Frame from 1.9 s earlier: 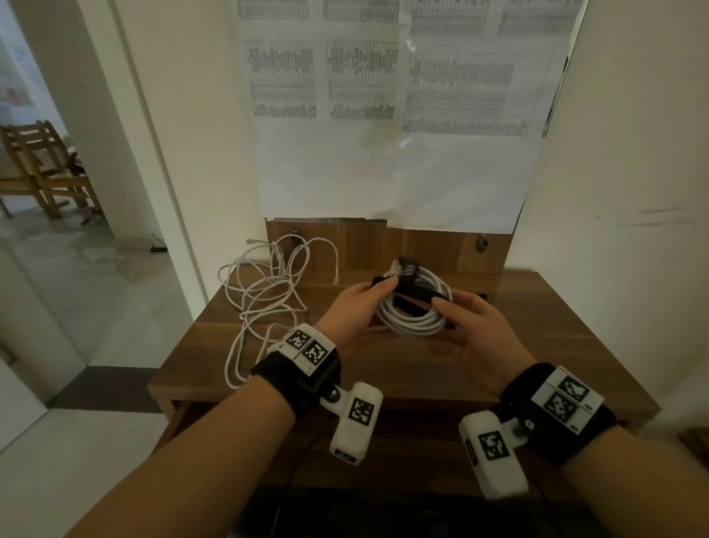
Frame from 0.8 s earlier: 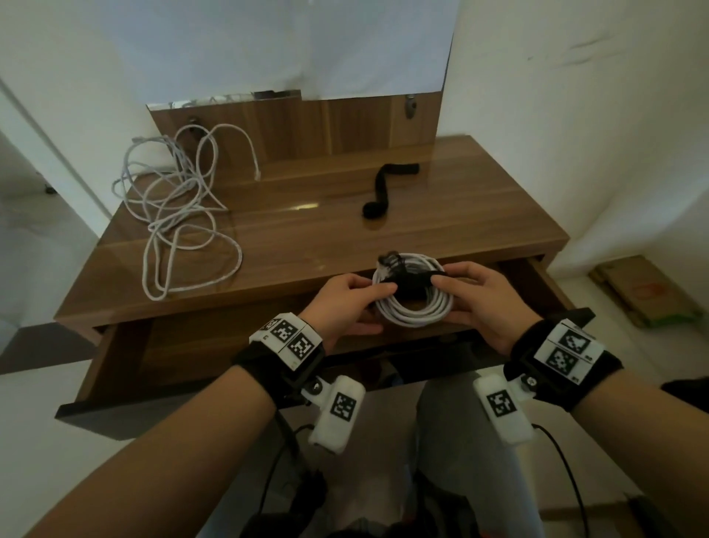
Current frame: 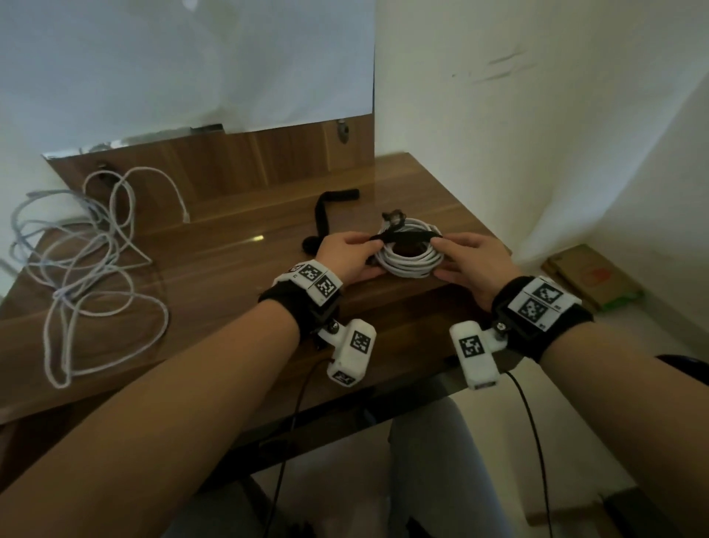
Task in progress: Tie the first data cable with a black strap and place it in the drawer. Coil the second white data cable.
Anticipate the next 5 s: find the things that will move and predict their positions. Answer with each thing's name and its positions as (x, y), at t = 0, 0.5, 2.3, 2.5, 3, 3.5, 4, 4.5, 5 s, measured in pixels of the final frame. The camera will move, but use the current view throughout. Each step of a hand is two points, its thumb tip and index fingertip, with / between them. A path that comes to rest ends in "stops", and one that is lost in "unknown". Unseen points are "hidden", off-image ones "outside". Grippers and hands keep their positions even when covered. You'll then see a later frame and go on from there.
coiled white cable with black strap: (408, 246) (352, 246) stops
long white data cable: (86, 261) (86, 261) (157, 248) (182, 250) (139, 225) (125, 176) (111, 177) (95, 174) (59, 180)
left hand: (381, 246)/(378, 242) (192, 235)/(198, 235) (125, 218)/(120, 223) (140, 223)/(133, 226) (44, 88)/(37, 64) (26, 49)/(72, 51) (90, 46)/(121, 7) outside/(51, 68) outside
right hand: (431, 240)/(437, 238) (320, 212)/(326, 204) (210, 244)/(206, 236) (221, 212)/(220, 210) (185, 110)/(198, 67) (178, 21)/outside (114, 59)/(74, 64) (82, 194)/(84, 145) (170, 155)/(191, 177)

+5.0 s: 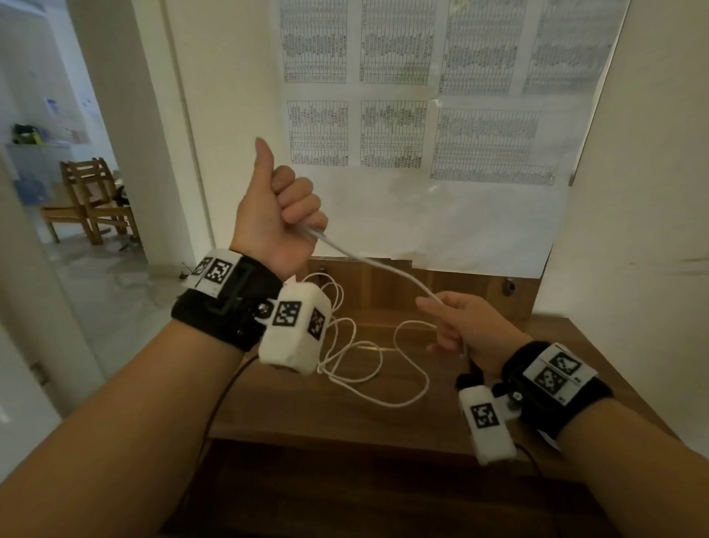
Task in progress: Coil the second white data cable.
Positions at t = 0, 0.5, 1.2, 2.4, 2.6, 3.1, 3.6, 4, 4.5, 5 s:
long white data cable: (366, 305) (369, 307) (381, 314) (357, 292) (371, 319) (395, 313) (374, 290) (366, 293) (389, 281) (367, 252)
left hand: (263, 143)/(269, 196) (377, 258)/(389, 287) (371, 238)/(364, 278) (334, 208)/(349, 215) (369, 260)/(361, 278) (392, 288)/(359, 294) (371, 246)/(372, 260) (346, 259)/(345, 260) (385, 224)/(397, 248) (340, 185)/(347, 222)
right hand: (419, 299)/(419, 313) (402, 269)/(407, 260) (404, 258)/(378, 286) (423, 309)/(434, 332) (439, 293)/(444, 291) (403, 275)/(396, 271) (377, 279)/(364, 288) (363, 284)/(373, 264) (403, 254)/(386, 272) (399, 257)/(346, 283)

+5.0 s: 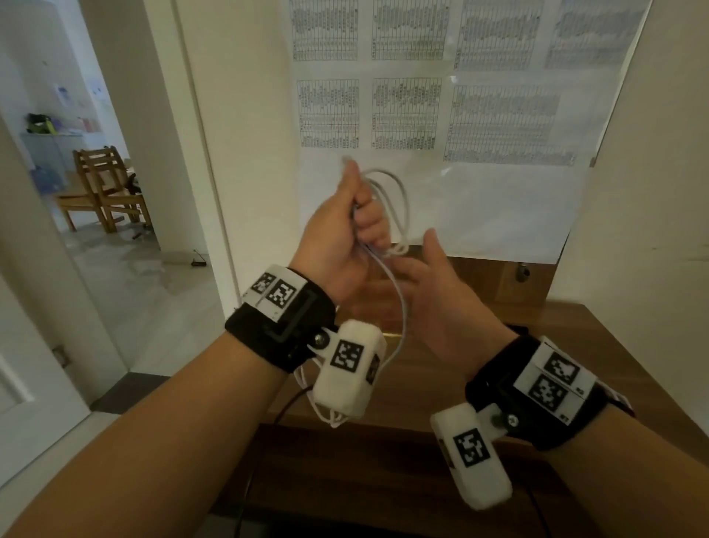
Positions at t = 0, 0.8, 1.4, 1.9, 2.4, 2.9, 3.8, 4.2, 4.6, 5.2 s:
long white data cable: (380, 233) (375, 280) (347, 264) (372, 284) (355, 273) (340, 274) (394, 331) (410, 307) (396, 300) (400, 277)
left hand: (352, 163)/(360, 201) (381, 225)/(381, 265) (350, 203)/(338, 240) (370, 258)/(356, 295) (335, 202)/(329, 244) (311, 187)/(304, 223) (407, 280)/(390, 316) (396, 240)/(381, 281) (392, 257)/(378, 274) (378, 220)/(369, 241)
right hand: (413, 238)/(358, 265) (403, 287)/(401, 291) (401, 319)/(392, 293) (458, 238)/(440, 247) (487, 276)/(474, 271) (439, 309)/(457, 280) (450, 278)/(441, 263) (421, 251)/(414, 256) (400, 279)/(390, 301) (408, 253)/(375, 282)

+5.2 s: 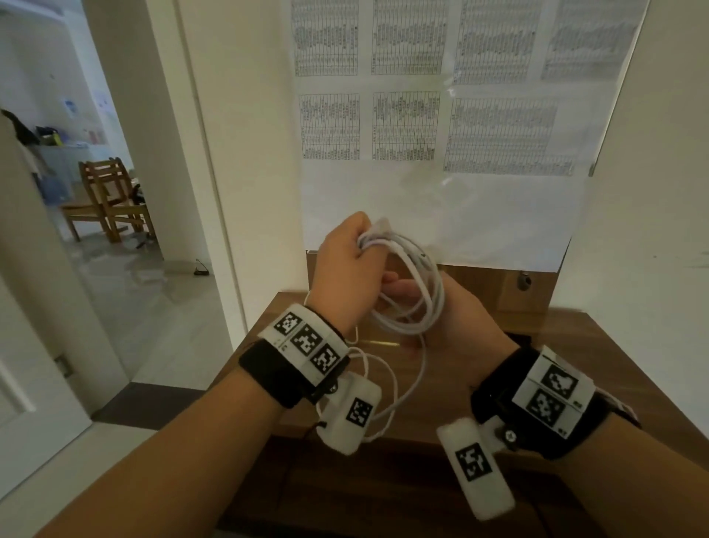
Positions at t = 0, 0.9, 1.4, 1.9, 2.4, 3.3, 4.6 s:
long white data cable: (401, 288) (398, 279) (318, 196) (386, 284) (388, 298) (336, 257) (379, 326)
left hand: (379, 232)/(370, 253) (384, 233)/(384, 253) (267, 145)/(288, 146) (411, 298)/(400, 294) (395, 290)/(397, 313) (300, 204)/(309, 217) (383, 292)/(386, 305)
right hand: (409, 265)/(376, 293) (411, 256)/(406, 292) (397, 341)/(399, 342) (399, 296)/(393, 308) (408, 279)/(390, 265) (393, 332)/(399, 355) (408, 301)/(404, 300)

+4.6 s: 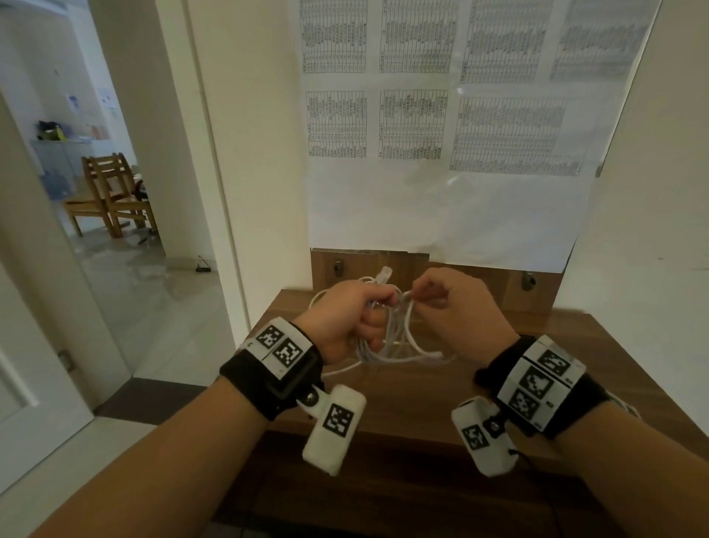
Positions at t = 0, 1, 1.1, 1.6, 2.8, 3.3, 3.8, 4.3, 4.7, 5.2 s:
long white data cable: (385, 324) (392, 290) (388, 284) (375, 280) (359, 313) (403, 310) (416, 328) (421, 346) (408, 334) (407, 344)
left hand: (390, 289)/(394, 303) (400, 268)/(393, 295) (393, 256)/(392, 279) (375, 241)/(383, 258) (337, 256)/(336, 271) (391, 301)/(389, 326) (403, 303)/(430, 317) (412, 288)/(419, 325) (403, 290)/(411, 314) (410, 313)/(423, 330)
right hand: (415, 300)/(411, 298) (382, 327)/(379, 319) (388, 332)/(372, 328) (385, 351)/(365, 321) (433, 334)/(434, 342) (424, 295)/(445, 303) (414, 256)/(406, 242) (417, 277)/(378, 261) (404, 276)/(393, 279) (427, 282)/(417, 283)

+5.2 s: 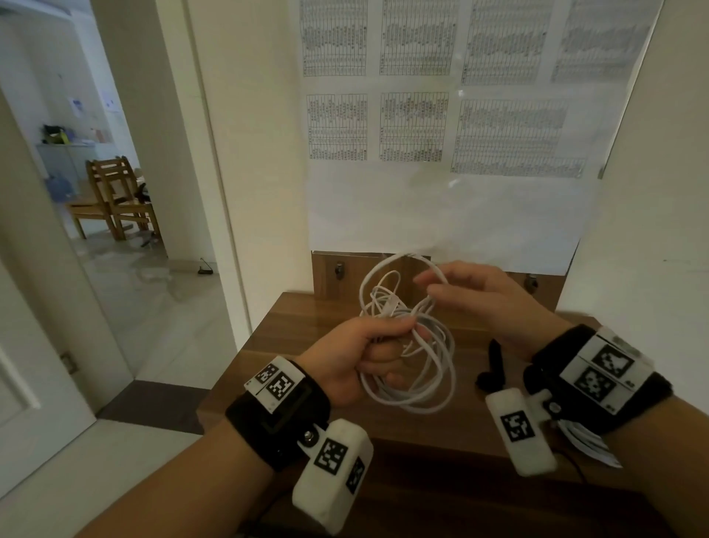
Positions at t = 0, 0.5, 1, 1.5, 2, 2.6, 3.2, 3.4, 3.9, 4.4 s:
long white data cable: (408, 349) (416, 362) (392, 332) (394, 338) (414, 349) (396, 336) (370, 302) (371, 303) (380, 298) (366, 289)
left hand: (411, 317)/(424, 335) (421, 342)/(421, 359) (393, 336)/(394, 353) (374, 303)/(378, 318) (433, 363)/(421, 364) (393, 309)/(400, 321) (335, 268)/(351, 272) (339, 269)/(353, 276) (359, 264)/(379, 273) (331, 252)/(346, 258)
right hand: (428, 286)/(417, 287) (464, 255)/(463, 276) (511, 246)/(506, 257) (481, 249)/(482, 261) (431, 255)/(432, 279) (437, 258)/(431, 255) (416, 340)/(403, 292) (418, 285)/(408, 294) (397, 308)/(391, 287) (409, 316)/(399, 284)

